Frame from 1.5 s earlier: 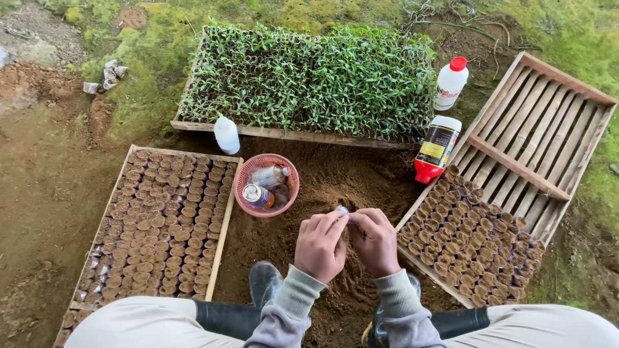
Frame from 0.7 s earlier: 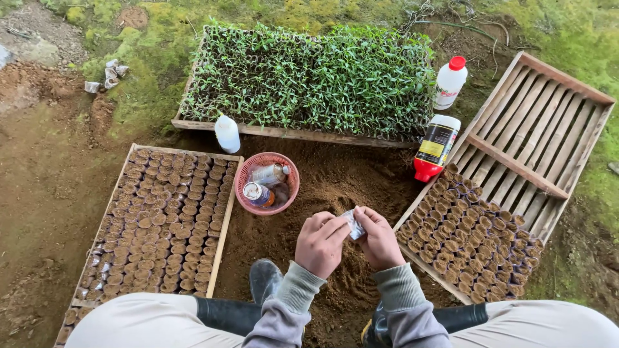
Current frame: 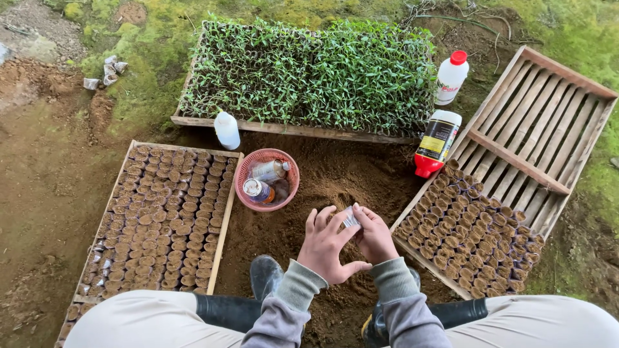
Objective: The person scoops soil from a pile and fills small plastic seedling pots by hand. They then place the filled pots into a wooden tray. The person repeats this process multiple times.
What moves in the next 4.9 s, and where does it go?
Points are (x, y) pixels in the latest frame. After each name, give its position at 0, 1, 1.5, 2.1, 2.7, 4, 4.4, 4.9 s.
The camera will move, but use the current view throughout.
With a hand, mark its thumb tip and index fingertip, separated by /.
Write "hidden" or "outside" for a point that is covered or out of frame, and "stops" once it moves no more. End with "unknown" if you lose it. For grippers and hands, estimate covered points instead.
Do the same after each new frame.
small clear plastic seedling pot: (350, 218) (318, 221) (323, 223) (333, 226) stops
left hand: (370, 268)/(357, 226) (327, 257)/(322, 225) (326, 259)/(326, 229) (333, 238)/(338, 229) (333, 237)/(335, 232) (331, 238)/(338, 234) (331, 238)/(337, 230) (330, 253)/(335, 229)
right hand: (356, 206)/(350, 213) (325, 243)/(323, 220) (333, 237)/(335, 229) (336, 228)/(333, 218) (338, 225)/(332, 214) (338, 225)/(331, 217) (350, 239)/(336, 226) (335, 248)/(340, 229)

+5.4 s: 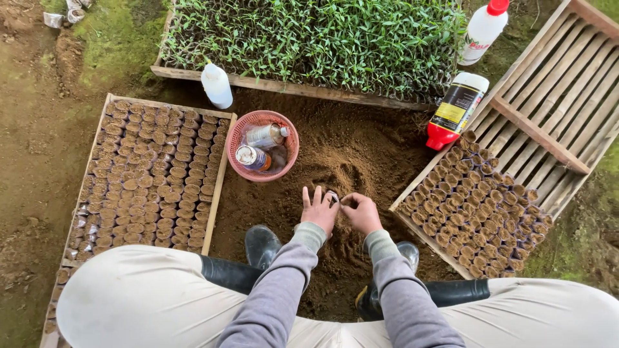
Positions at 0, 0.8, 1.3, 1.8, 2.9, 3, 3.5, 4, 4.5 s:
left hand: (329, 232)/(335, 204) (331, 215)/(339, 207) (327, 217)/(335, 201) (329, 233)/(336, 202) (337, 235)/(337, 206) (336, 237)/(336, 206) (337, 232)/(336, 201) (332, 225)/(337, 202) (330, 235)/(335, 203)
right hand: (342, 208)/(340, 201) (351, 205)/(338, 198) (352, 208)/(344, 196) (338, 222)/(337, 214) (347, 215)/(334, 202) (347, 210)/(334, 201) (357, 211)/(350, 202) (345, 217)/(347, 201) (345, 213)/(345, 206)

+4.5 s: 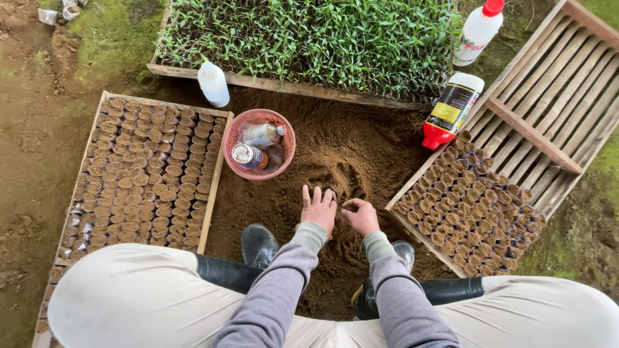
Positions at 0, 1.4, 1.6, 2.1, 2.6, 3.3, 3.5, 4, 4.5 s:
small clear plastic seedling pot: (330, 196) (332, 192) (330, 191) (322, 194) (328, 201) (329, 200) (329, 200) (324, 198) (310, 203)
left hand: (328, 234)/(333, 202) (333, 224)/(336, 200) (331, 219)/(336, 200) (327, 187)/(313, 182) (324, 180)/(335, 195) (321, 177)/(338, 193) (321, 174)/(342, 189) (317, 178)/(335, 195) (304, 183)/(326, 194)
right hand: (343, 213)/(343, 205) (338, 204)/(336, 193) (335, 204)/(334, 193) (336, 201)/(336, 196) (328, 203)/(331, 201) (338, 209)/(331, 204) (329, 214)/(328, 207) (334, 196)/(331, 191) (328, 224)/(322, 209)

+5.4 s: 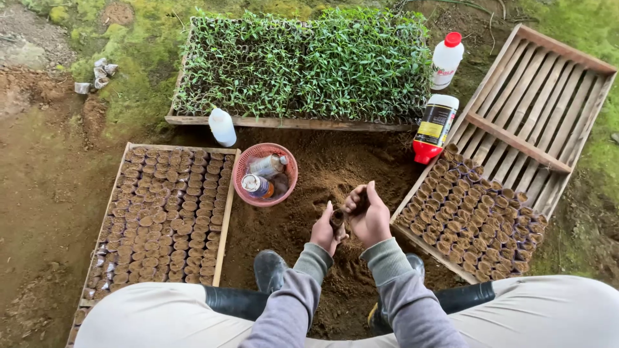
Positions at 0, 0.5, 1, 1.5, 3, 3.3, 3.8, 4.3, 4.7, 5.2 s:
small clear plastic seedling pot: (337, 219) (336, 221) (336, 217) (325, 211) (328, 214) (331, 215) stops
left hand: (331, 203)/(344, 222) (331, 203)/(343, 222) (330, 202)/(340, 220) (314, 194)/(336, 204) (327, 198)/(331, 192) (327, 198)/(330, 191) (325, 194)/(341, 201) (328, 195)/(340, 202) (330, 199)/(339, 204) (328, 195)/(344, 204)
right hand: (372, 181)/(356, 192) (368, 180)/(349, 196) (351, 183)/(326, 192) (339, 203)/(338, 183) (325, 210)/(325, 198) (334, 204)/(328, 200) (325, 210)/(325, 200) (326, 210)/(325, 199) (328, 212)/(329, 208) (329, 211)/(328, 204)

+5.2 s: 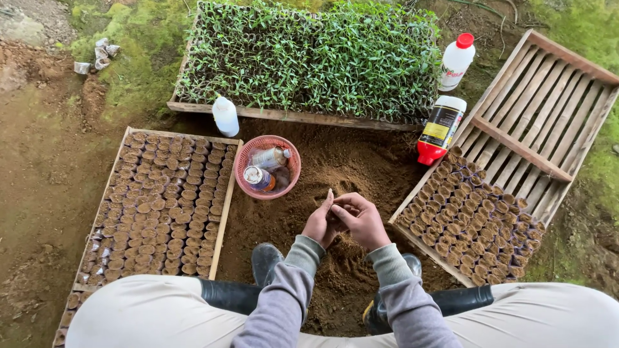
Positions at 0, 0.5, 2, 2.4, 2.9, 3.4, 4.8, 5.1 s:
small clear plastic seedling pot: (335, 215) (334, 212) (329, 207) (340, 211) (358, 220) (517, 182) (466, 157) (467, 157)
left hand: (333, 191)/(349, 200) (323, 194)/(342, 202) (317, 186)/(342, 196) (331, 189)/(356, 200) (344, 196)/(372, 214) (391, 237)/(378, 235) (394, 249)/(365, 214) (394, 248)/(365, 214)
right hand: (333, 207)/(332, 199) (326, 229)/(329, 197) (323, 223)/(322, 207) (337, 222)/(335, 194) (365, 225)/(361, 219) (508, 184)/(505, 178) (463, 149)/(466, 153) (471, 142)/(470, 157)

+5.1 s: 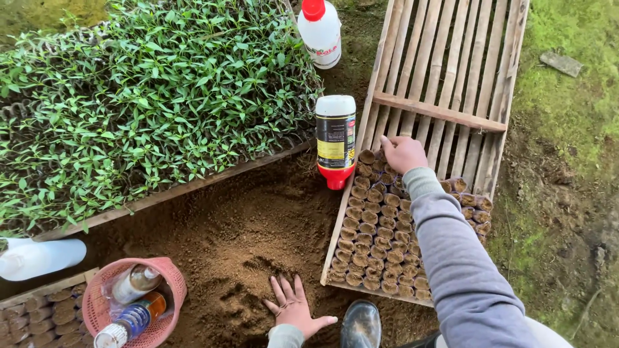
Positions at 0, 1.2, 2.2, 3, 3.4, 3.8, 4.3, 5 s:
small clear plastic seedling pot: hidden hidden hidden hidden hidden (168, 292) (156, 312) outside
left hand: (337, 319)/(295, 276) (336, 323)/(296, 273) (219, 312)/(199, 309) (208, 290)/(182, 274) (199, 283)/(187, 278) (180, 283)/(173, 283) (170, 304)/(146, 300) outside
right hand: (381, 137)/(387, 153) (364, 165)/(369, 150) (267, 286)/(277, 256) (276, 287)/(281, 258) (273, 284)/(279, 257) (263, 295)/(273, 264) (266, 311)/(276, 278) (250, 320)/(251, 321)

